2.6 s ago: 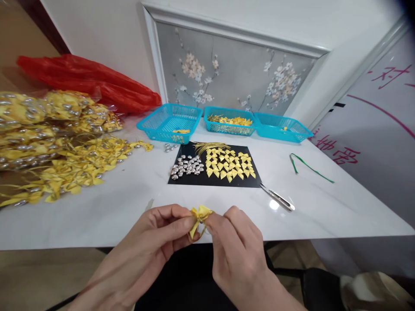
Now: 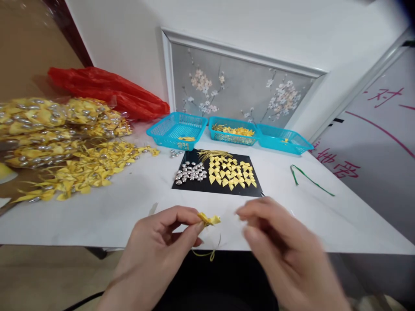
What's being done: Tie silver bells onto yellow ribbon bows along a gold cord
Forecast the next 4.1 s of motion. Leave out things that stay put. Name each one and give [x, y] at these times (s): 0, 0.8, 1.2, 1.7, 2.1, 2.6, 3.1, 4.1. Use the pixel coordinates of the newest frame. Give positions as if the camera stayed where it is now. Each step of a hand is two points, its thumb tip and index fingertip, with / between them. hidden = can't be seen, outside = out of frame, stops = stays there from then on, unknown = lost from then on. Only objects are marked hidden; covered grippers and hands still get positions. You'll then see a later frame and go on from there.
yellow ribbon bow with silver bell: [208, 220] [211, 222] [210, 217] [204, 218] [205, 214] [211, 225] [210, 228] [211, 236]
thin gold cord: [209, 252] [207, 249] [198, 248] [202, 244] [203, 246] [204, 259] [207, 248] [205, 215]
left hand: [207, 222]/[205, 227] [208, 227]/[207, 221] [203, 224]/[207, 220] [198, 225]/[203, 223] [200, 224]/[211, 226] [202, 231]/[211, 226] [206, 237]/[208, 214] [206, 234]/[212, 230]

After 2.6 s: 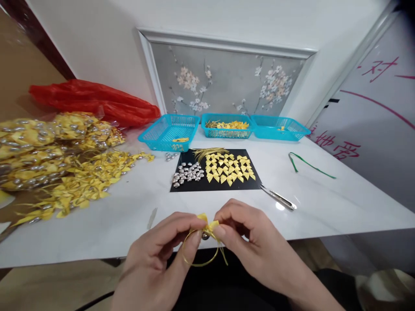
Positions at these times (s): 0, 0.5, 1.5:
yellow ribbon bow with silver bell: [207, 226] [206, 230] [207, 237]
thin gold cord: [202, 262] [204, 250] [200, 218]
left hand: [199, 234]/[207, 228] [203, 239]/[203, 216] [203, 236]/[209, 231]
right hand: [215, 224]/[217, 236] [216, 219]/[218, 236] [220, 216]/[212, 233]

